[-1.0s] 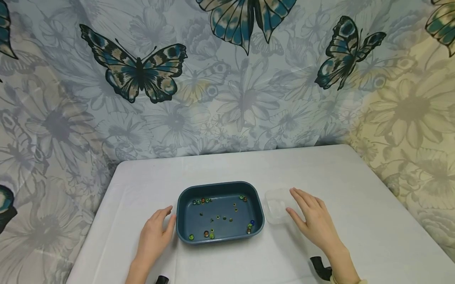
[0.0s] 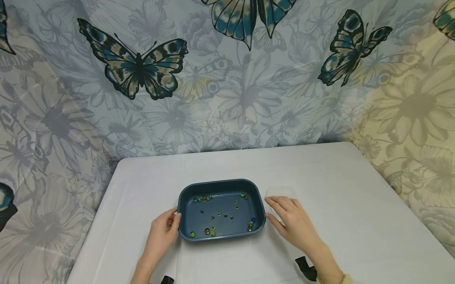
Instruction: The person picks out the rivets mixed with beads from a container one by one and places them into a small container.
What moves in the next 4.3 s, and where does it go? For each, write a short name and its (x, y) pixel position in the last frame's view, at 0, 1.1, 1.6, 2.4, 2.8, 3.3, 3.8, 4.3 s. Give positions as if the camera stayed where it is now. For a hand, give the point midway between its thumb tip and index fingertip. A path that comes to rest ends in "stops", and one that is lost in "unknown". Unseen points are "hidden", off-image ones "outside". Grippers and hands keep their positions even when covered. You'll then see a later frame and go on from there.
right hand: (272, 208) (254, 213) (252, 213) (247, 211) (244, 209) (242, 209) (238, 208) (235, 205)

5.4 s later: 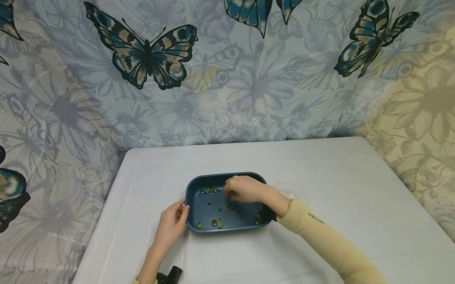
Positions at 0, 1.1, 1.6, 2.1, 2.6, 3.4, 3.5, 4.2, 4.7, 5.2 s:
right hand: (235, 201) (231, 205) (231, 207) (230, 207) (231, 207) (231, 206) (231, 206) (231, 199) (235, 196) (239, 193)

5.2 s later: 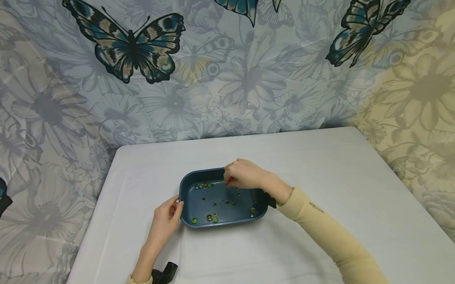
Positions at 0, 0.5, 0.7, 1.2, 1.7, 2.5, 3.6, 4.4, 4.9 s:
small metal rivet: hidden hidden (243, 181) (259, 181) (270, 184) (278, 187) hidden hidden hidden
right hand: (233, 187) (244, 184) (250, 183) (266, 182) (277, 185) (285, 188) (286, 188) (279, 183) (272, 181)

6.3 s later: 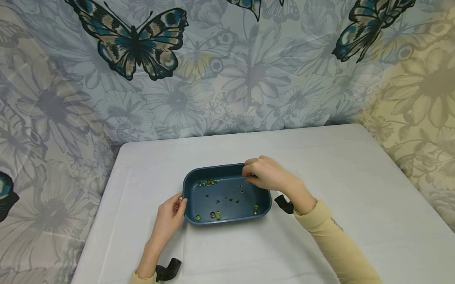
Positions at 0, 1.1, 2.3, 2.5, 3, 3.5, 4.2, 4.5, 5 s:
right hand: (251, 181) (241, 183) (244, 187) (244, 189) (245, 191) (245, 193) (244, 192) stops

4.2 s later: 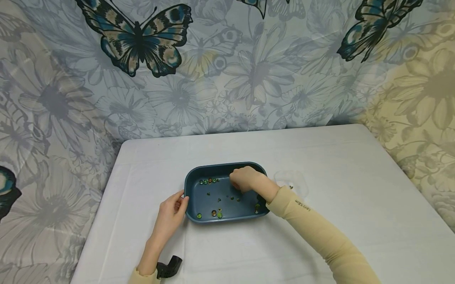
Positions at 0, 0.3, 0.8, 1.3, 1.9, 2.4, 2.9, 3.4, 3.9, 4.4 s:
right hand: (246, 191) (246, 190) (244, 188) (243, 187) (242, 187) (243, 187) (242, 186) (248, 183) (259, 182) (279, 180)

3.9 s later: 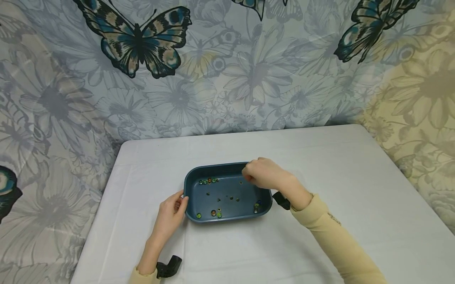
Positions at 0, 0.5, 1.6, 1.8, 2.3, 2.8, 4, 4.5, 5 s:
right hand: (258, 181) (277, 180) (293, 184) (293, 185) (295, 185) (293, 183) (285, 180) (278, 178) (268, 175)

